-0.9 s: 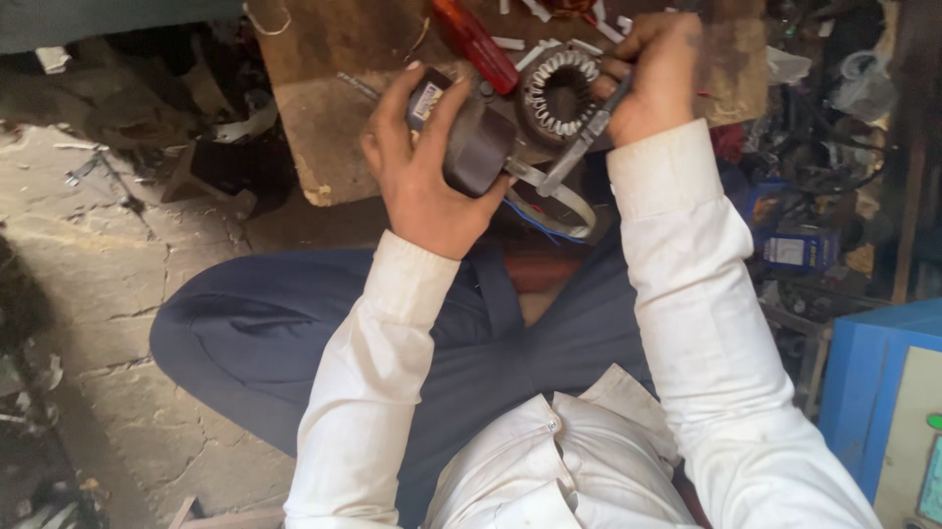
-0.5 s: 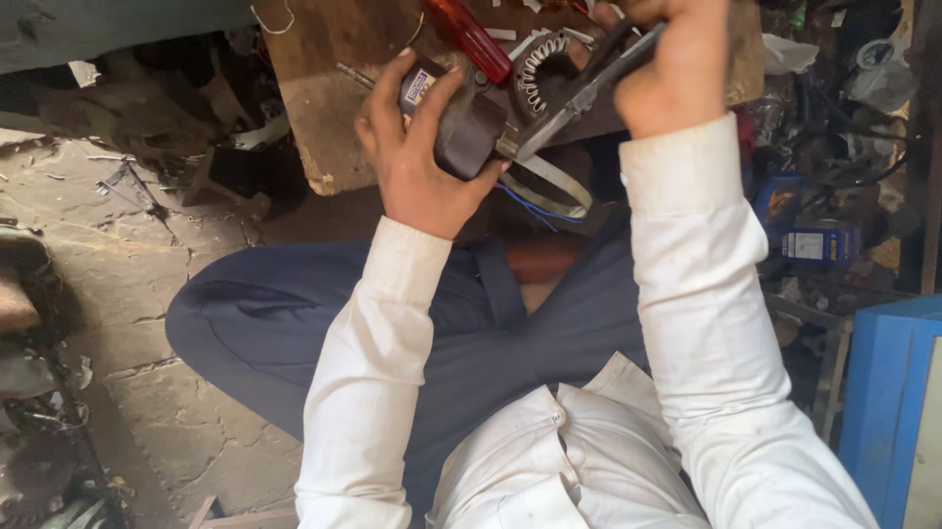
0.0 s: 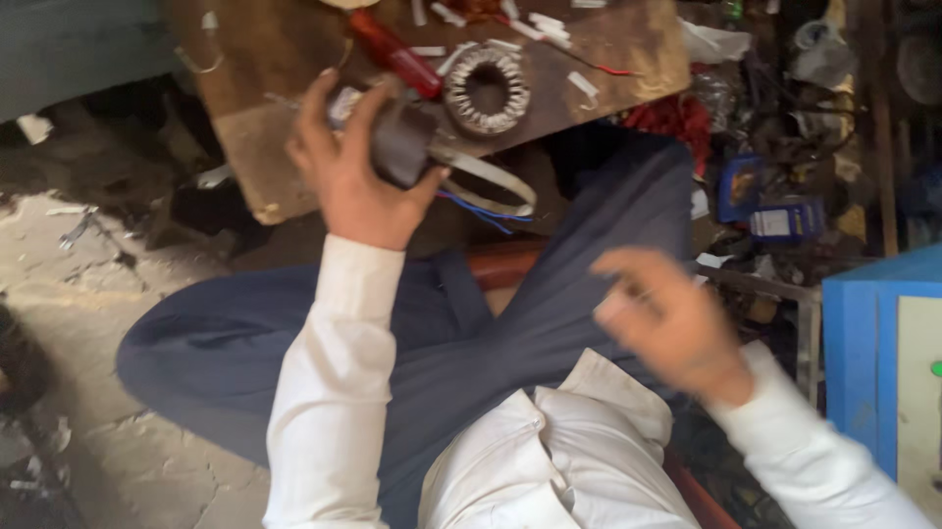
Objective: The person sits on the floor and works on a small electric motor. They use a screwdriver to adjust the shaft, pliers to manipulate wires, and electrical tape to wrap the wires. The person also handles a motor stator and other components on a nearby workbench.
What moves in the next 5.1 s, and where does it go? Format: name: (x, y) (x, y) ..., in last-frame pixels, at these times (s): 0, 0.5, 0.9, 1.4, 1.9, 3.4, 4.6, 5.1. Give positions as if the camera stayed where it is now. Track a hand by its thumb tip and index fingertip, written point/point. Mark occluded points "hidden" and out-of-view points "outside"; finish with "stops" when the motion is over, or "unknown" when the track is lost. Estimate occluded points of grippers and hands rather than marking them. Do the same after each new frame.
metal pliers: (565, 247) (595, 377) stops
left hand: (442, 178)/(388, 93) (447, 175)/(389, 87) (448, 174)/(391, 81) (448, 167)/(391, 81) (419, 166)/(347, 85) (355, 103)/(330, 58) (363, 103)/(334, 63) (362, 97)/(335, 65)
right hand: (612, 316)/(606, 272) (615, 88)/(622, 73) (596, 53)/(602, 44) (470, 147)/(470, 136) (455, 146)/(456, 132) (615, 19)/(618, 3) (462, 145)/(459, 126) (459, 145)/(461, 128)

